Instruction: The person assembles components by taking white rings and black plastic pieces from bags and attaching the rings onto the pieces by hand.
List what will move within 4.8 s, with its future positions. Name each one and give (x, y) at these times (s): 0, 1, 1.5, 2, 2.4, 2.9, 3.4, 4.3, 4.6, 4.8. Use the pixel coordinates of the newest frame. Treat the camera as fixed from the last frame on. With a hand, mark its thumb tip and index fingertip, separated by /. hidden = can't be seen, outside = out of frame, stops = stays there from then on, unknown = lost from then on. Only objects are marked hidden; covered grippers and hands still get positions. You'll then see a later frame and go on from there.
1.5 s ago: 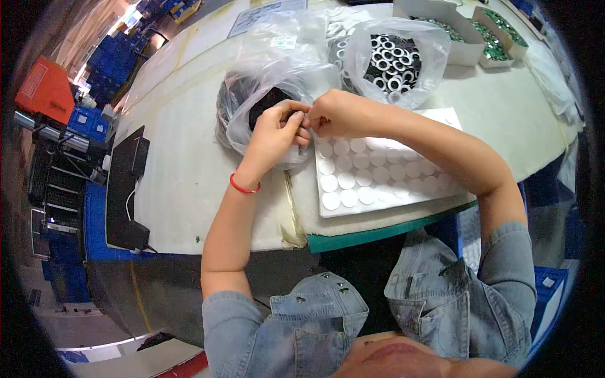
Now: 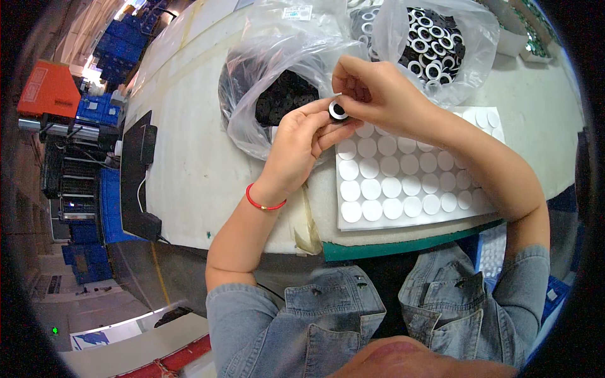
black plastic disc: (337, 111) (336, 112) (332, 108) (324, 110) (339, 114) (358, 132) (350, 123) (367, 158) (376, 171) hidden
white ring: (337, 114) (336, 113) (332, 109) (324, 110) (339, 114) (358, 132) (350, 123) (367, 161) (375, 174) (362, 140)
left hand: (326, 110)/(346, 100) (333, 115)/(342, 97) (334, 115)/(339, 87) (333, 119)/(330, 92) (343, 122)/(344, 94) (360, 141)/(363, 114) (353, 134)/(352, 100) (357, 158)/(355, 107) (366, 167)/(365, 120) (356, 142)/(345, 103)
right hand: (342, 97)/(345, 90) (344, 102)/(349, 96) (344, 104)/(354, 97) (507, 99)/(509, 91) (560, 215)/(564, 212) (422, 143)/(421, 122) (362, 128)/(343, 104) (369, 143)/(366, 133) (369, 166)/(375, 158) (360, 151)/(367, 143)

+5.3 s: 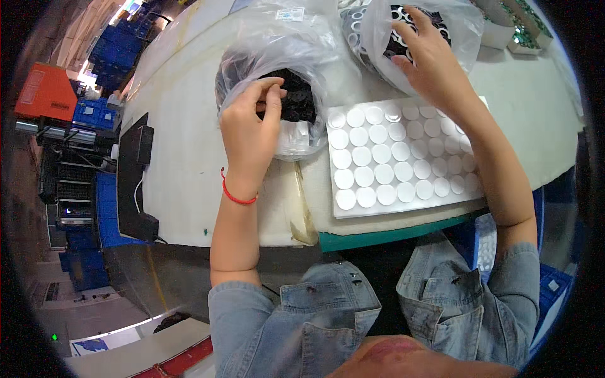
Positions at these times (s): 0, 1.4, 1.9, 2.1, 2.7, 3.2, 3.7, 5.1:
handful of black plastic discs: hidden (291, 115) (331, 127) (334, 137) (327, 128) (312, 146) (307, 132) (329, 143)
black plastic disc: hidden hidden hidden hidden (348, 92) (338, 108) (321, 96) (351, 115)
left hand: (280, 88)/(281, 82) (293, 73)/(309, 86) (315, 81)/(344, 97) (316, 81)/(351, 117) (317, 82)/(351, 104) (326, 96)/(341, 114) (314, 88)/(327, 105) (339, 107)/(360, 121)
right hand: (387, 41)/(384, 7) (357, 98)/(352, 91) (334, 141)/(340, 119) (338, 141)/(330, 119) (356, 104)/(349, 92) (356, 113)/(347, 98) (353, 115)/(354, 107) (353, 102)/(355, 91)

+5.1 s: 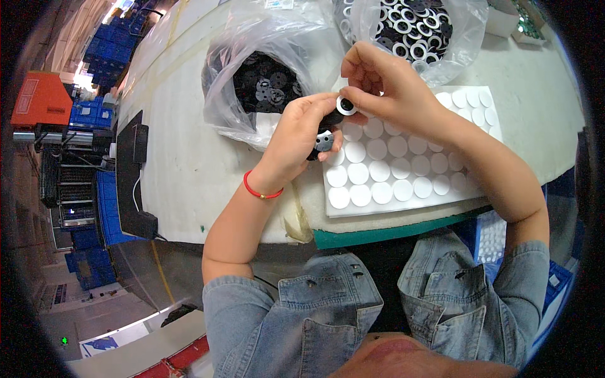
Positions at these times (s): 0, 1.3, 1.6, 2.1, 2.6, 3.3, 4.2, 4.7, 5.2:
white ring: (346, 107) (346, 94) hidden hidden hidden hidden hidden hidden hidden
black plastic disc: hidden hidden hidden hidden (336, 97) (339, 95) (347, 102) (342, 99) (353, 102)
white ring: hidden hidden hidden hidden hidden (373, 114) (347, 106) (341, 100) (353, 100)
left hand: (334, 96)/(357, 110) (345, 109)/(350, 106) (343, 94)/(358, 101) (325, 84)/(351, 86) (341, 95)/(352, 111) (332, 91)/(351, 101) (339, 102)/(356, 113) (344, 107)/(354, 105) (350, 116)/(356, 115)
right hand: (348, 91)/(351, 79) (347, 103)/(353, 91) (384, 29)/(383, 17) (346, 110)/(338, 103) (354, 92)/(359, 91) (368, 111)/(376, 110) (353, 94)/(356, 87) (354, 94)/(357, 88) (351, 107)/(351, 96)

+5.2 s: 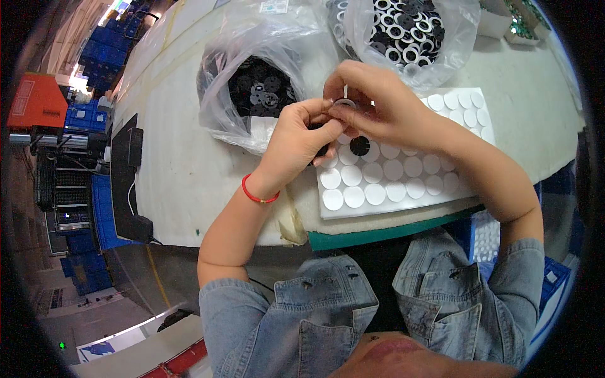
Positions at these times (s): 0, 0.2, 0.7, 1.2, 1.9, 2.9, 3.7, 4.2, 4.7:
handful of black plastic discs: (320, 146) (314, 147) (305, 133) (323, 150) (321, 142) (295, 123) (303, 127) stops
black plastic disc: (359, 146) (359, 146) (359, 146) (359, 146) (359, 146) (332, 115) (319, 90) stops
left hand: (341, 119)/(348, 119) (335, 104)/(349, 110) (299, 87)/(326, 76) (322, 97)/(336, 67) (331, 92)/(345, 105) (295, 91)/(319, 99) (310, 82)/(327, 93) stops
right hand: (342, 110)/(342, 99) (377, 35)/(375, 25) (334, 82)/(331, 104) (332, 121)/(322, 125) (340, 96)/(345, 90) (349, 125)/(353, 113) (347, 122)/(344, 116) (347, 128)/(348, 121) (350, 131)/(355, 127)

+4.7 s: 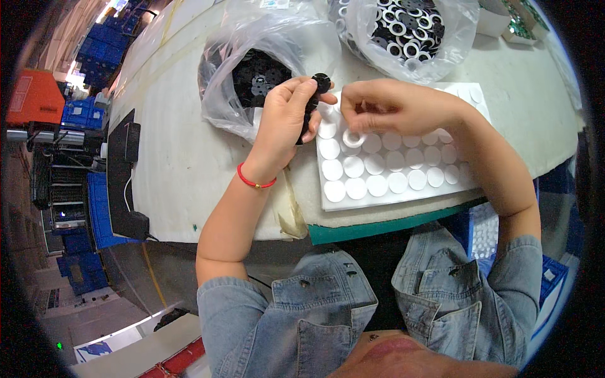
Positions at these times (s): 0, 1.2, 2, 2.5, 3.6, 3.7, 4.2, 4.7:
handful of black plastic discs: (307, 119) (323, 136) (319, 135) (302, 129) (302, 122) (306, 122) (318, 131) (323, 134)
black plastic disc: (320, 83) (345, 99) (343, 94) hidden hidden hidden hidden hidden
white ring: (354, 137) (344, 101) (342, 93) hidden hidden hidden hidden hidden
black plastic disc: hidden hidden hidden (314, 87) (311, 73) (320, 74) (344, 91) (347, 95)
white ring: hidden hidden hidden hidden (341, 140) (347, 113) (343, 93) (346, 97)
left hand: (312, 80)/(328, 89) (338, 99)/(352, 103) (340, 103)/(345, 103) (311, 82)/(324, 73) (308, 71)/(322, 76) (314, 72)/(328, 79) (330, 85)/(349, 95) (339, 94)/(353, 99)
right hand: (351, 125)/(356, 122) (346, 89)/(353, 85) (344, 102)/(347, 90) (386, 29)/(385, 5) (338, 119)/(345, 119) (342, 97)/(346, 106) (345, 78)/(353, 70) (347, 84)/(355, 74)

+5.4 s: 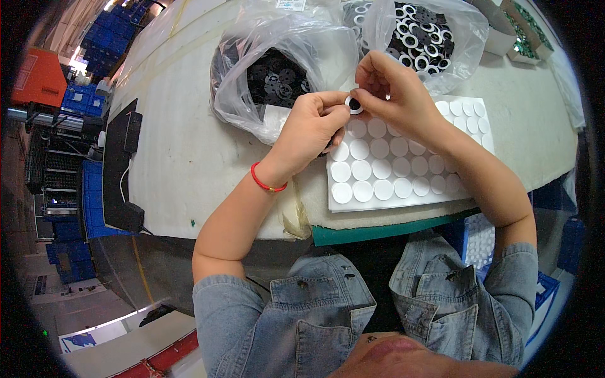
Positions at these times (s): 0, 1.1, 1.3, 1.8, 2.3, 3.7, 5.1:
handful of black plastic discs: (329, 145) (327, 134) (326, 132) (327, 140) (310, 132) (324, 150) (323, 154)
black plastic disc: hidden hidden hidden (334, 118) (324, 82) (353, 103) hidden
white ring: hidden hidden hidden hidden (356, 152) (355, 111) hidden
left hand: (352, 107)/(362, 109) (333, 78)/(353, 81) (312, 68)/(355, 91) (319, 69)/(360, 104) (328, 79)/(342, 91) (347, 101)/(360, 121) (357, 110)/(364, 104)
right hand: (356, 93)/(364, 84) (406, 33)/(405, 22) (370, 84)/(364, 70) (346, 119)/(342, 107) (359, 139)/(360, 133) (359, 97)/(368, 91) (387, 59)/(387, 47)

